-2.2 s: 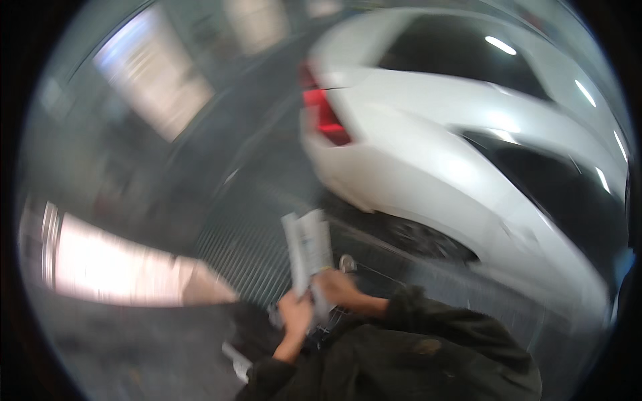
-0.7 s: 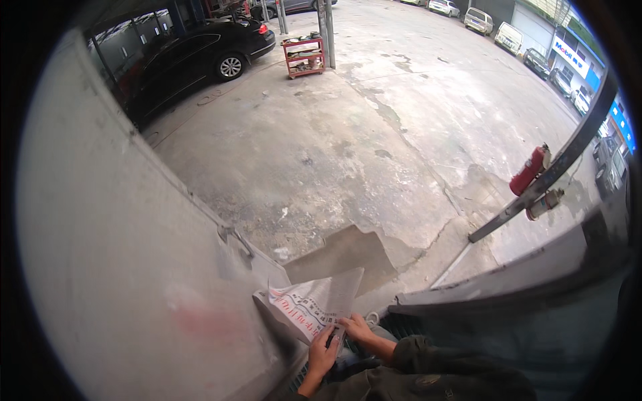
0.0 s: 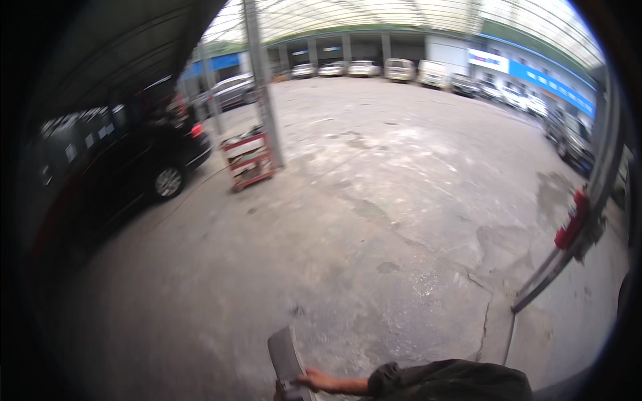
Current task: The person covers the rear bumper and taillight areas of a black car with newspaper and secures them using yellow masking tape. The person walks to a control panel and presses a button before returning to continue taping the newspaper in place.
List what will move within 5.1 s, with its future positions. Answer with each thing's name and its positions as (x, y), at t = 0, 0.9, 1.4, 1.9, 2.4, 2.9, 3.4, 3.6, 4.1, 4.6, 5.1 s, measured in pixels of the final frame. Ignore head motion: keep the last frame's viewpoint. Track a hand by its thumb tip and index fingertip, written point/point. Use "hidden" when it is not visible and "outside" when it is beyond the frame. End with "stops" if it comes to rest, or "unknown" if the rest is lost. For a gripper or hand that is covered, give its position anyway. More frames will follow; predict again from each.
folded newspaper stack: (289, 366) (194, 182) (198, 153) (195, 138) (211, 125) (228, 111) (236, 99) (236, 98) (226, 98) (214, 98) (200, 103)
yellow masking tape roll: hidden hidden hidden (206, 138) (218, 125) (227, 111) (235, 101) (234, 99) (221, 100) (210, 100) (201, 101)
left hand: (277, 369)/(286, 370) (183, 185)/(192, 187) (191, 156)/(192, 158) (188, 133)/(188, 136) (204, 118)/(205, 123) (222, 110)/(225, 111) (235, 99)/(238, 100) (233, 99)/(235, 100) (223, 100)/(224, 102) (213, 98)/(213, 100) (199, 103)/(200, 104)
right hand: (294, 377)/(293, 382) (192, 175)/(192, 180) (203, 146)/(204, 150) (205, 137)/(204, 138) (218, 123)/(217, 124) (225, 109)/(225, 111) (237, 102)/(238, 103) (237, 99)/(238, 101) (227, 96)/(227, 97) (215, 97)/(216, 98) (201, 100)/(200, 103)

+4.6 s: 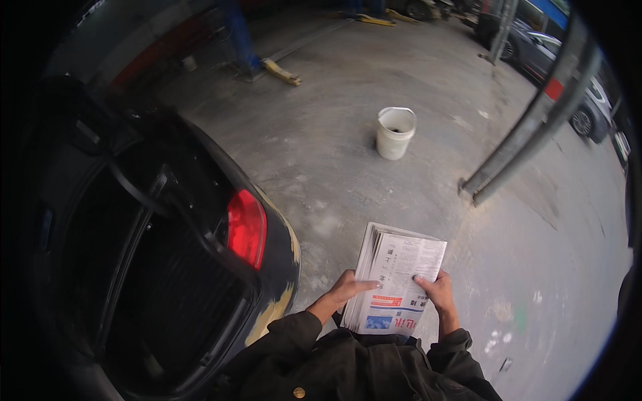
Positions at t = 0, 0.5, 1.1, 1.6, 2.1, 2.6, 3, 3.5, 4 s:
folded newspaper stack: (395, 281) (344, 182) (275, 115) (268, 102) (276, 120) (301, 152) (372, 264) (275, 353) (202, 335)
yellow masking tape roll: (345, 280) (366, 134) (282, 52) hidden hidden hidden hidden hidden hidden
large newspaper sheet: hidden hidden (275, 60) (268, 49) (256, 56) (245, 69) (243, 85) (267, 123) (289, 116)
left hand: (376, 285)/(379, 277) (340, 146)/(341, 154) (255, 89)/(256, 95) (247, 81)/(247, 86) (256, 98)/(259, 102) (292, 112)/(297, 116) (364, 213)/(372, 226) (257, 351)/(265, 355) (201, 343)/(207, 350)
right hand: (415, 278)/(418, 269) (349, 151)/(352, 142) (279, 53)/(283, 59) (279, 43)/(279, 48) (262, 47)/(263, 49) (256, 96)/(258, 101) (271, 135)/(275, 139) (286, 177)/(291, 180) (286, 147)/(290, 151)

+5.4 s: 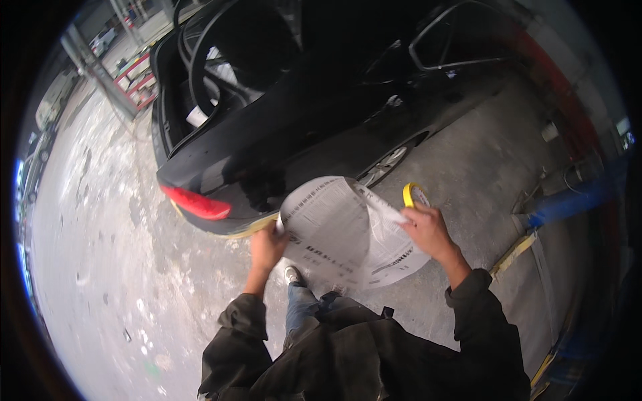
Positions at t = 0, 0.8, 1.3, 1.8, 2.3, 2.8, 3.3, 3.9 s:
yellow masking tape roll: (415, 197) (413, 205) (380, 268) (436, 186) (431, 210) (412, 240) (412, 236) (396, 230)
large newspaper sheet: (346, 233) (365, 268) (335, 216) (329, 231) (352, 247) (370, 260) (406, 247) (394, 248)
left hand: (287, 234)/(279, 226) (348, 249)/(352, 235) (281, 198)/(277, 193) (217, 191)/(215, 194) (300, 235)/(305, 219) (346, 256)/(356, 235) (376, 249)/(382, 237) (375, 248)/(373, 236)
right hand: (399, 225)/(402, 215) (392, 240)/(393, 227) (366, 247)/(367, 248) (424, 198)/(426, 195) (413, 217)/(416, 214) (398, 236)/(395, 237) (392, 241)/(392, 232) (380, 235)/(378, 228)

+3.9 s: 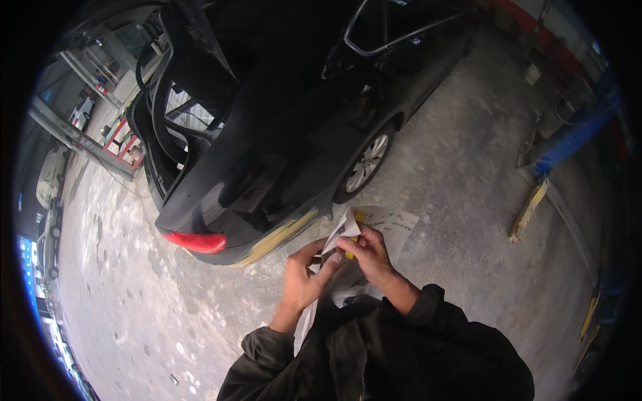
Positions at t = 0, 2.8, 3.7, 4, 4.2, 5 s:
yellow masking tape roll: (355, 233) hidden (336, 145) (402, 135) (451, 112) (393, 76)
large newspaper sheet: (356, 251) hidden (324, 169) (362, 151) (362, 145) (315, 180)
large newspaper sheet: hidden (214, 156) hidden hidden hidden (194, 139)
left hand: (335, 254)/(332, 243) (179, 153)/(178, 157) (312, 187)/(309, 142) (329, 144)/(330, 133) (299, 135)/(301, 128) (214, 240)/(217, 242)

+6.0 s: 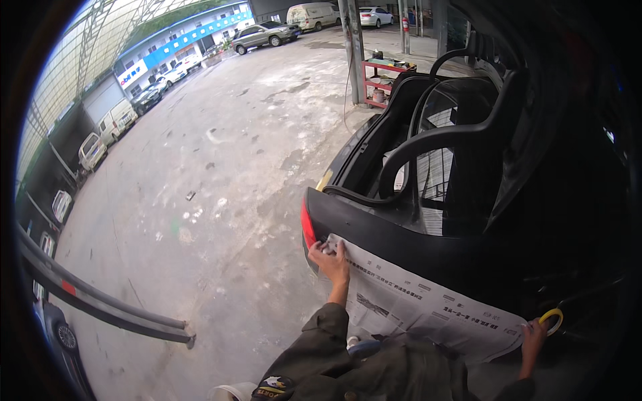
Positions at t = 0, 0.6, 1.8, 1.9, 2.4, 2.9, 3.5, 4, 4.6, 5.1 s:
yellow masking tape roll: (550, 322) (414, 280) (400, 295) (400, 295) (398, 297) (398, 297) (396, 300) (395, 306) (395, 306) (397, 314)
large newspaper sheet: (421, 311) (404, 296) (376, 291) stops
left hand: (345, 242)/(322, 240) (367, 249)/(341, 240) (406, 302)/(384, 286) (404, 304)/(387, 289) (405, 312)/(391, 301) (409, 311)/(382, 288) (385, 298)/(385, 290) (376, 299)/(389, 294) (405, 316)/(382, 294) (388, 315)/(386, 304)
right hand: (526, 329)/(532, 326) (431, 275)/(417, 260) (411, 310)/(404, 300) (411, 312)/(405, 302) (407, 314)/(404, 305) (411, 313)/(404, 307) (410, 316)/(405, 307) stops

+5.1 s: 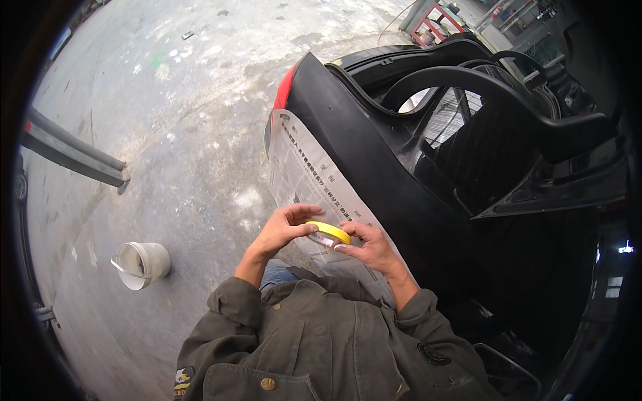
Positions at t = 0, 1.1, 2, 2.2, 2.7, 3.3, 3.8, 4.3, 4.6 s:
yellow masking tape roll: (328, 235) (341, 226) (345, 221) (351, 215) (355, 206) (355, 203) (404, 260) (396, 266) (429, 289)
left hand: (317, 229)/(321, 213) (338, 244)/(332, 237) (313, 178)/(311, 177) (311, 143)/(311, 144) (297, 102)/(296, 104) (298, 104)/(293, 93) (309, 117)/(308, 96) (345, 188)/(356, 164) (353, 217)/(368, 192)
right hand: (338, 250)/(339, 233) (333, 253)/(343, 239) (356, 222)/(348, 212) (370, 213)/(356, 203) (387, 203)/(366, 210) (383, 200)/(364, 200) (431, 260)/(418, 273) (421, 262)/(412, 261) (414, 291)/(425, 278)

